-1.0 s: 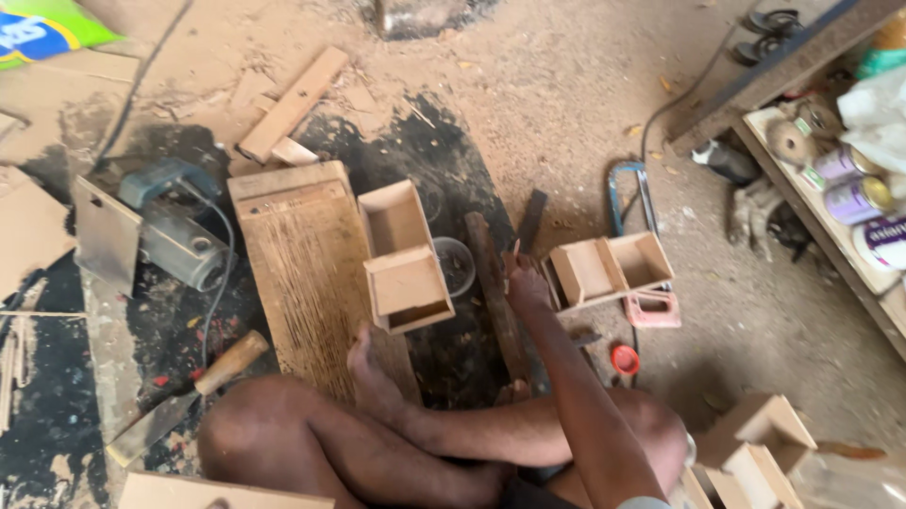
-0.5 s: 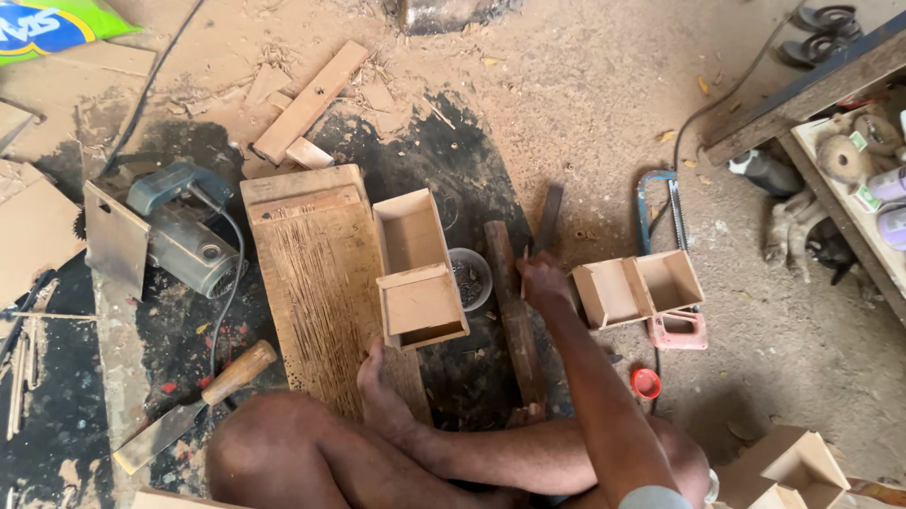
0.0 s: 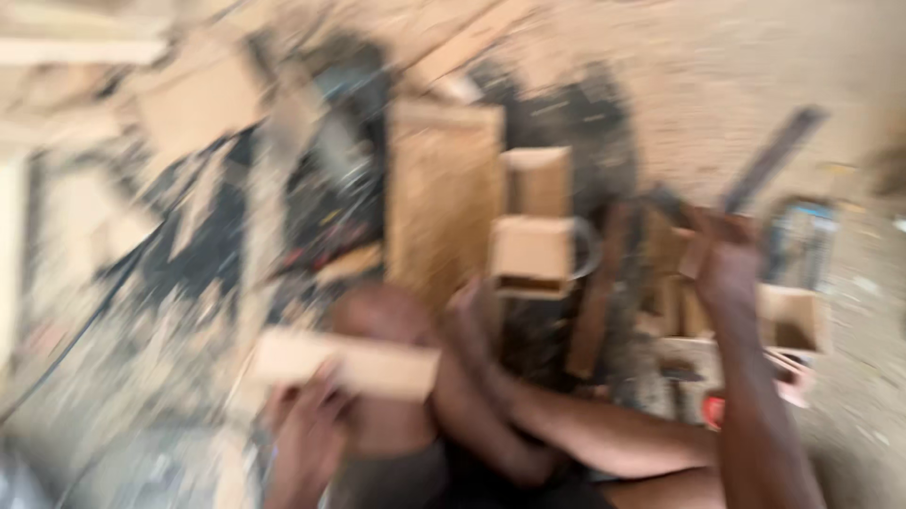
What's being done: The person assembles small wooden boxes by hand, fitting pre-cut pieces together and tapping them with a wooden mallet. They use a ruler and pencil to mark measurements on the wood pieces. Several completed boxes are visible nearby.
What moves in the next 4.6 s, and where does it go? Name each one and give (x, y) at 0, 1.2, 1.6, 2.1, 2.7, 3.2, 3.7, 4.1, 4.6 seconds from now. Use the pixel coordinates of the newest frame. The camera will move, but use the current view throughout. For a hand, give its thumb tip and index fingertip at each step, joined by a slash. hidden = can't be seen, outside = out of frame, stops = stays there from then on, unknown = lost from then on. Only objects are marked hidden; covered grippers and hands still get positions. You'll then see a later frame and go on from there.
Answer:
metal try square: (750, 184) (384, 363) (356, 391) (348, 365) (357, 348) (364, 349) (389, 376) stops
flat rectangular wood strip: (347, 365) (379, 350) (397, 366) (397, 386) (411, 383) (424, 391) (448, 420) stops
pencil: hidden (443, 479) (423, 483) (415, 465) (431, 445) (502, 377) (521, 403) stops
left hand: (316, 373)/(309, 359) (344, 371)/(333, 357) (368, 401)/(353, 397) (366, 407)/(343, 393) (389, 466)/(398, 395) (383, 462)/(409, 403) (391, 474)/(422, 438) (396, 481)/(423, 440) (397, 482)/(419, 437)
right hand: (689, 242)/(694, 210) (430, 480)/(407, 457) (415, 492)/(392, 484) (401, 463)/(379, 453) (417, 451)/(409, 441) (475, 374)/(472, 349) (510, 406)/(500, 386) stops

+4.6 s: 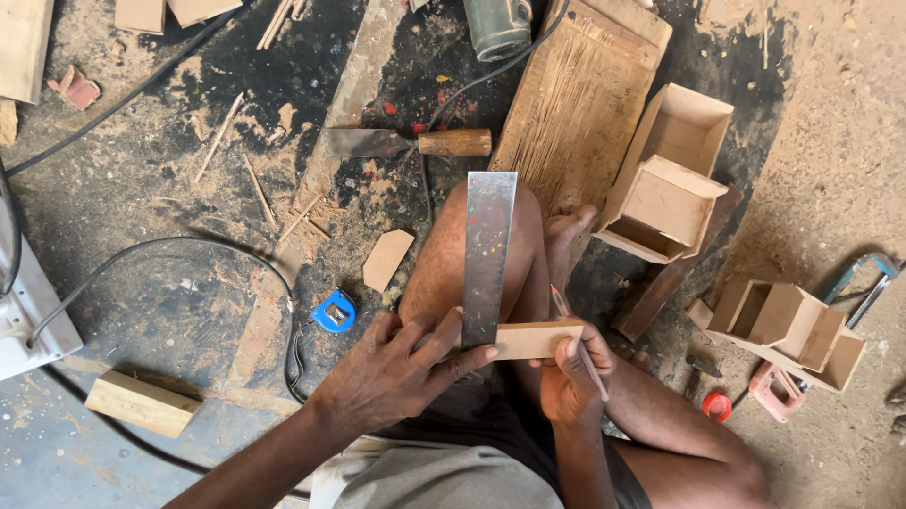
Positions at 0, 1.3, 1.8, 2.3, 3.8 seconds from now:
metal try square: (484, 274) (449, 236) (452, 237) (449, 235) (427, 239)
flat rectangular wood strip: (510, 341) (480, 299) (479, 300) (478, 301) (460, 294)
pencil: (582, 348) (562, 375) (502, 359) (501, 362) (560, 333)
left hand: (449, 379)/(492, 347) (417, 344)/(458, 306) (416, 340)/(458, 304) (418, 343)/(455, 304) (392, 333)/(384, 313)
right hand: (572, 345)/(562, 324) (528, 351)/(526, 321) (481, 331)/(492, 322) (481, 333)/(491, 329) (533, 302)/(550, 281)

